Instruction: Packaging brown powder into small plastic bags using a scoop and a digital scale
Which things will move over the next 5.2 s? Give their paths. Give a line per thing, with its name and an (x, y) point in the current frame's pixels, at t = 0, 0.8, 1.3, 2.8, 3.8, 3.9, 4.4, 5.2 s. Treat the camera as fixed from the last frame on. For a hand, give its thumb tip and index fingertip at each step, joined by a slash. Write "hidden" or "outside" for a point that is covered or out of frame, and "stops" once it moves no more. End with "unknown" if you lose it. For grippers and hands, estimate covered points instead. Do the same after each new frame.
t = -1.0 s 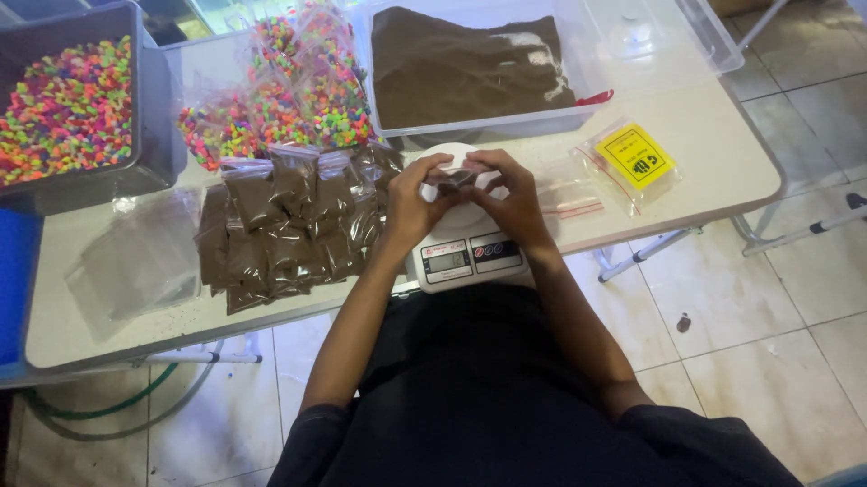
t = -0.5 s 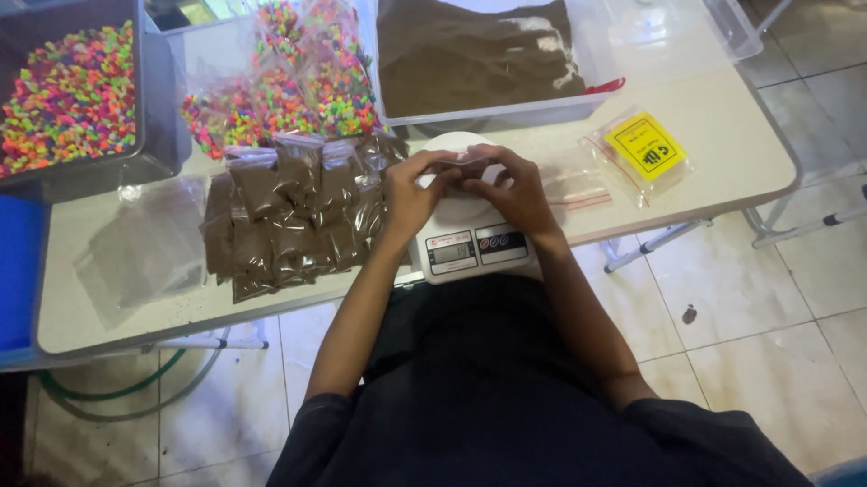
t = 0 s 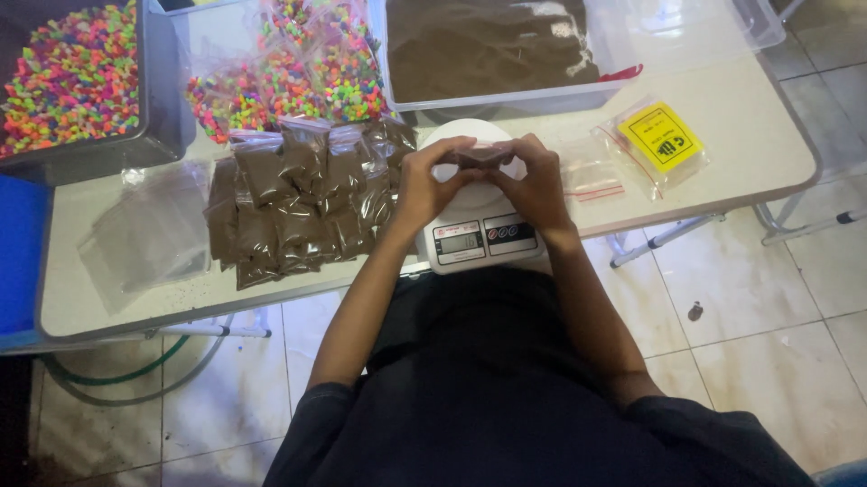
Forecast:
small zip bag of brown powder: (478, 158) (473, 163) (471, 163) (473, 140) (470, 165) (470, 165) (470, 165) (459, 157)
left hand: (483, 174)/(476, 140) (467, 153)/(464, 150) (463, 152)/(460, 152) (458, 142)/(453, 134) (408, 214)/(408, 224) (409, 213)/(408, 224) (413, 214)/(411, 223) (442, 167)/(443, 146)
right hand: (480, 172)/(493, 150) (464, 152)/(474, 152) (466, 153)/(476, 152) (495, 136)/(499, 135) (614, 216)/(595, 211) (615, 217)/(596, 211) stops

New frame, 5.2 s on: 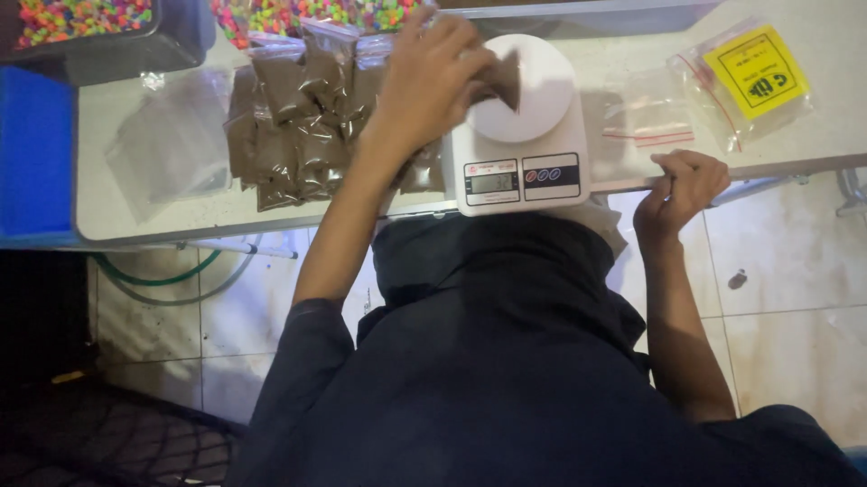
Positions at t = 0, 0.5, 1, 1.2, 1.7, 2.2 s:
empty clear zip bag with red seal: (646, 119) (646, 119) (646, 119) (642, 120) (629, 128) (636, 129)
left hand: (476, 90)/(479, 63) (424, 56)/(361, 14) (427, 69)/(413, 34) (469, 122)/(459, 93) (510, 178)/(506, 162) (516, 185)/(514, 170)
right hand: (675, 173)/(654, 159) (675, 173)/(654, 160) (660, 157)/(671, 136) (650, 153)/(661, 133) (651, 137)/(677, 149) (724, 127)/(727, 133)

